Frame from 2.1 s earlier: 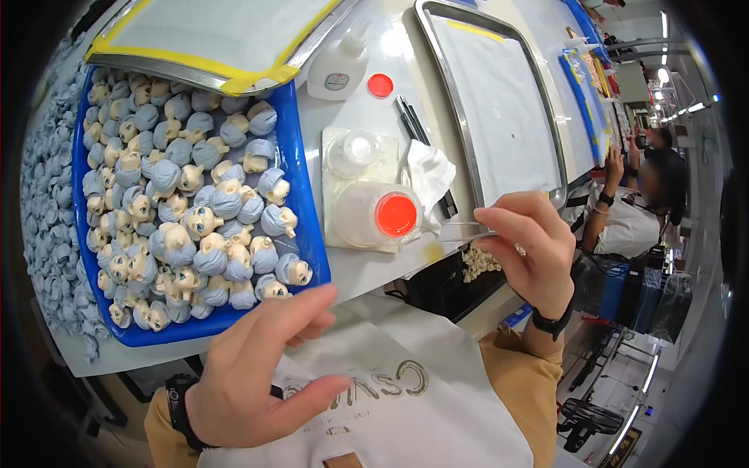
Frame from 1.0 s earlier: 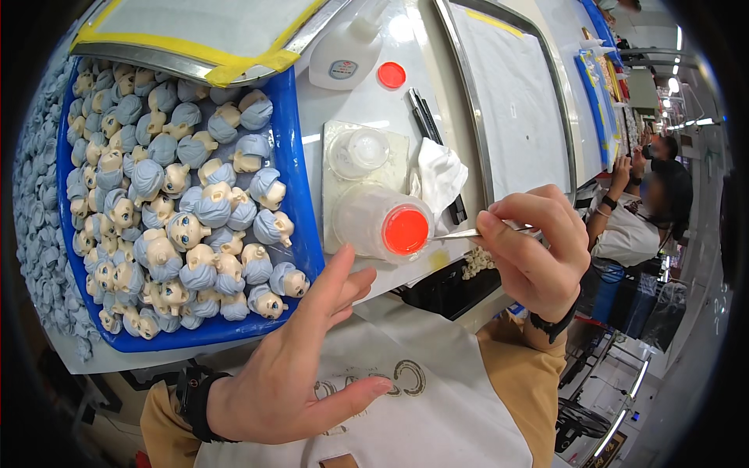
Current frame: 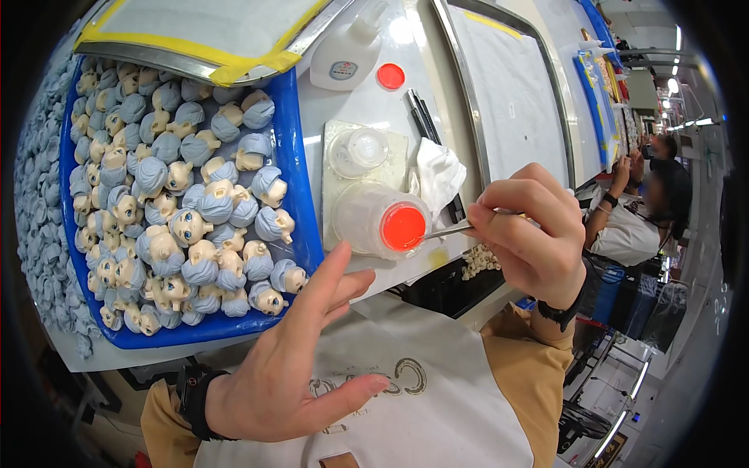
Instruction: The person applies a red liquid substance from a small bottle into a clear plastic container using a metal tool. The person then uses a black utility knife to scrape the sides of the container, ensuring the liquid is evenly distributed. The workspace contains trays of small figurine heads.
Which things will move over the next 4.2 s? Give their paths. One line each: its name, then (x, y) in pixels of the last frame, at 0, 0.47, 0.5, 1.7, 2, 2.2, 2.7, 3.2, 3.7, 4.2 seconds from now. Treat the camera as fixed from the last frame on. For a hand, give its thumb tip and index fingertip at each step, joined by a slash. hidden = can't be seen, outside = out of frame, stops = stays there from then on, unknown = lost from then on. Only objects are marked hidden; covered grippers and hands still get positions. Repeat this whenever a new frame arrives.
metal tweezers: (470, 226) (472, 226) (472, 225) (461, 225) (457, 219) (458, 217) (459, 220) (470, 218) stops
clear red-capped container on a square base: (383, 221) (383, 221) (383, 221) (382, 220) (382, 213) (383, 213) (383, 213) (384, 211) (384, 211) (403, 211)
right hand: (472, 225)/(487, 218) (470, 223)/(485, 219) (470, 223)/(484, 219) (456, 220)/(476, 214) (461, 219)/(477, 213) (458, 222)/(474, 210) (458, 209)/(484, 218) (459, 226)/(480, 211) (469, 215)/(488, 220) (475, 208)/(489, 232)

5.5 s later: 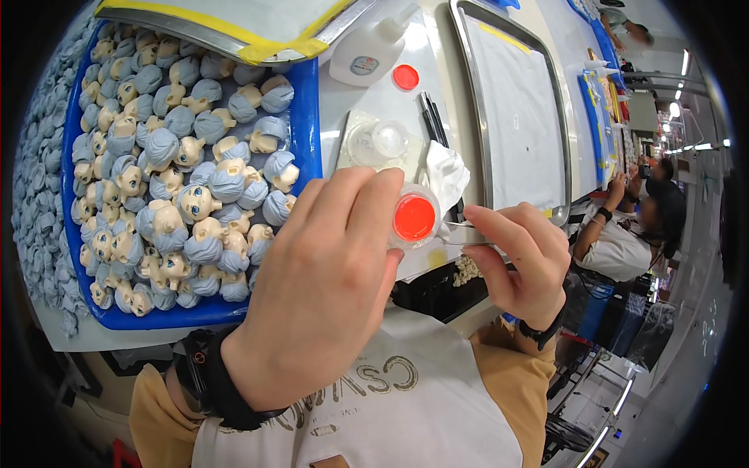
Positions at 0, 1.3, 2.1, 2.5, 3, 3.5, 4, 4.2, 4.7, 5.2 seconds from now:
metal tweezers: (482, 235) (478, 255) (460, 324) (483, 79) (431, 54) (437, 62) (443, 71) stops
white squeeze bottle: (367, 51) (367, 51) (367, 51) (367, 51) (367, 51) (373, 47) (533, 216) (512, 261) (481, 274) (496, 269)
clear red-capped container on a square base: (403, 213) (405, 224) (398, 230) (398, 230) (398, 230) (398, 230) (398, 230) (398, 230) (398, 230) (389, 208)
left hand: (381, 256)/(401, 176) (387, 260)/(398, 197) (335, 291)/(356, 226) (340, 289)/(353, 166) (310, 322)/(290, 199) (290, 345)/(238, 225) (251, 365)/(187, 266) (217, 358)/(152, 257) (340, 281)/(382, 159) (325, 198)/(339, 143)
right hand: (466, 245)/(476, 220) (462, 256)/(479, 234) (463, 280)/(469, 251) (482, 106)/(491, 73) (433, 77)/(443, 69) (353, 83)/(382, 54) (508, 215)/(493, 170) (498, 268)/(487, 226) (462, 287)/(474, 271) (485, 279)/(506, 262)

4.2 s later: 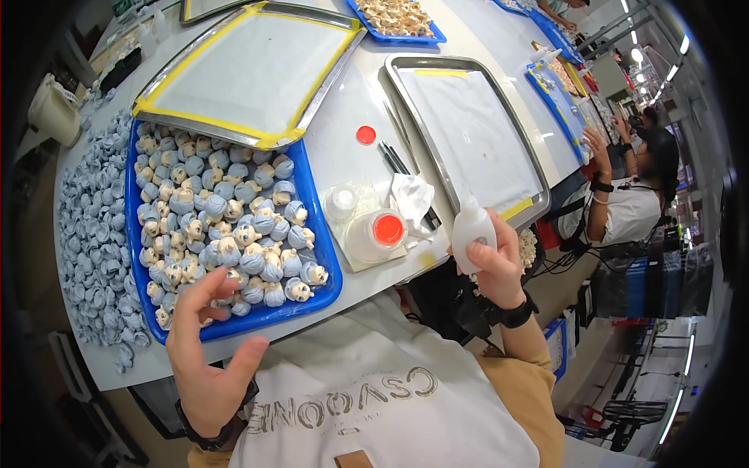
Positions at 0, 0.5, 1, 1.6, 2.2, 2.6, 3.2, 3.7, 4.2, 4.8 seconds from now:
white squeeze bottle: (473, 236) (453, 256) (454, 245) (449, 240) (455, 247) (456, 248) (453, 244) (383, 102) (355, 104) (355, 104)
clear red-capped container on a square base: (376, 233) (376, 233) (378, 231) (387, 233) (393, 232) (395, 232) (391, 229) (384, 229) stops
left hand: (262, 339)/(216, 271) (348, 282)/(352, 191) (331, 234)/(332, 194) (338, 235)/(330, 189) (344, 214)/(352, 170) (352, 205)/(360, 162) (346, 199)/(352, 162) (342, 212)/(356, 165) (343, 210)/(367, 163) (335, 221)/(367, 163)
right hand: (470, 248)/(458, 223) (449, 275)/(458, 261) (461, 259)/(472, 241) (493, 245)/(477, 224) (501, 250)/(487, 234) (500, 250)/(485, 234) (454, 265)/(459, 236) (374, 116)/(386, 99) (397, 116)/(401, 92) (388, 122)/(406, 121)

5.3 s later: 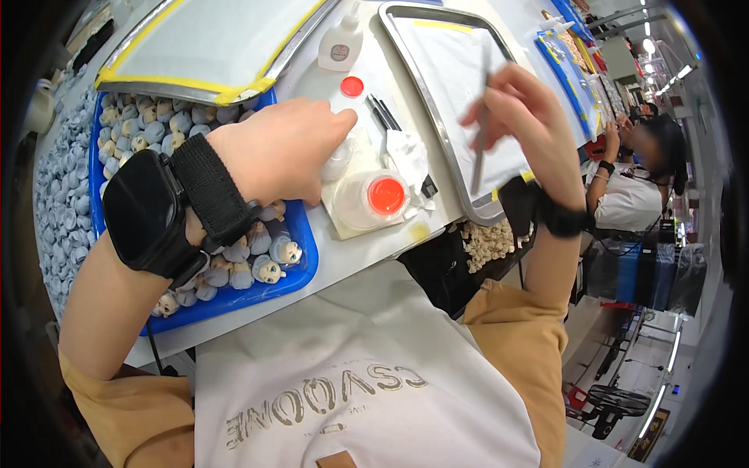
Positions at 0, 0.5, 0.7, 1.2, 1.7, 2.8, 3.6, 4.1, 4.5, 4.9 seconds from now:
metal tweezers: (481, 123) (560, 236) (513, 244) (484, 264) (451, 235) (456, 253) (464, 260) (451, 255) (452, 252) (456, 251)
clear red-capped container on a square base: (370, 198) (370, 198) (370, 198) (402, 210) (418, 217) (433, 218) stops
left hand: (304, 185)/(332, 133) (327, 232)/(376, 119) (341, 308)/(344, 183) (369, 240)/(365, 147) (375, 238)/(367, 155) (376, 241)/(376, 165) (341, 253)/(367, 172) (373, 248)/(387, 171) (374, 244)/(389, 171) (375, 242)/(391, 168)
right hand: (487, 95)/(482, 100) (529, 241)/(513, 181) (533, 268)/(502, 219) (445, 260)/(476, 242) (461, 229)/(453, 194) (464, 250)/(462, 222) (445, 247)/(456, 235) (450, 262)/(454, 232) (455, 254)/(458, 227) (460, 251)/(458, 224)

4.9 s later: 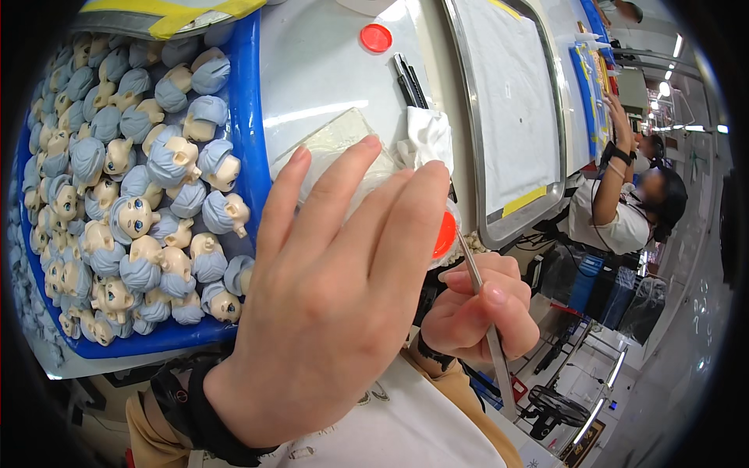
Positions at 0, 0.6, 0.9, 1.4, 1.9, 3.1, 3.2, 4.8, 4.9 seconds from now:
metal tweezers: (489, 322) (497, 305) (502, 302) (503, 299) (505, 297) (510, 290) (510, 290) (522, 246) (521, 242)
clear red-capped container on a square base: (441, 233) (425, 221) (422, 220) (422, 220) (420, 219) hidden hidden hidden (421, 221)
crumpled white cloth: (426, 137) (415, 121) stops
left hand: (370, 270)/(418, 179) (355, 261)/(411, 165) (356, 260)/(404, 174) (360, 262)/(404, 177) (361, 263)/(407, 179) unknown
right hand: (487, 314)/(497, 285) (489, 294)/(496, 260) (469, 273)/(496, 254) (482, 287)/(513, 255) (473, 275)/(504, 255) (488, 277)/(508, 250) (488, 276)/(509, 249) (514, 233)/(518, 212) (514, 231)/(516, 207)

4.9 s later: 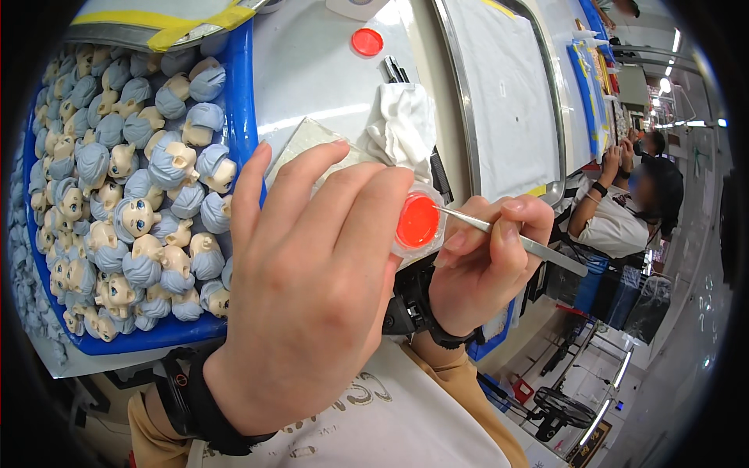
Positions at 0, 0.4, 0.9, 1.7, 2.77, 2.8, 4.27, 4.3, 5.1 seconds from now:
metal tweezers: (515, 239) (502, 294) (475, 308) (470, 317) (454, 312) (455, 313) (460, 310) (460, 310) (488, 287)
left hand: (357, 259)/(399, 181) (358, 262)/(398, 181) (366, 263)/(398, 187) (380, 265)/(401, 197) (375, 268)/(406, 194) (374, 268)/(406, 193) (379, 265)/(409, 192) (378, 265)/(409, 192) (378, 263)/(402, 195)
right hand: (507, 228)/(509, 204) (494, 281)/(518, 245) (435, 260)/(470, 267) (424, 276)/(473, 286) (412, 273)/(451, 273) (411, 272)/(449, 272) (407, 266)/(453, 275) (408, 267)/(454, 275) (457, 274)/(480, 262)

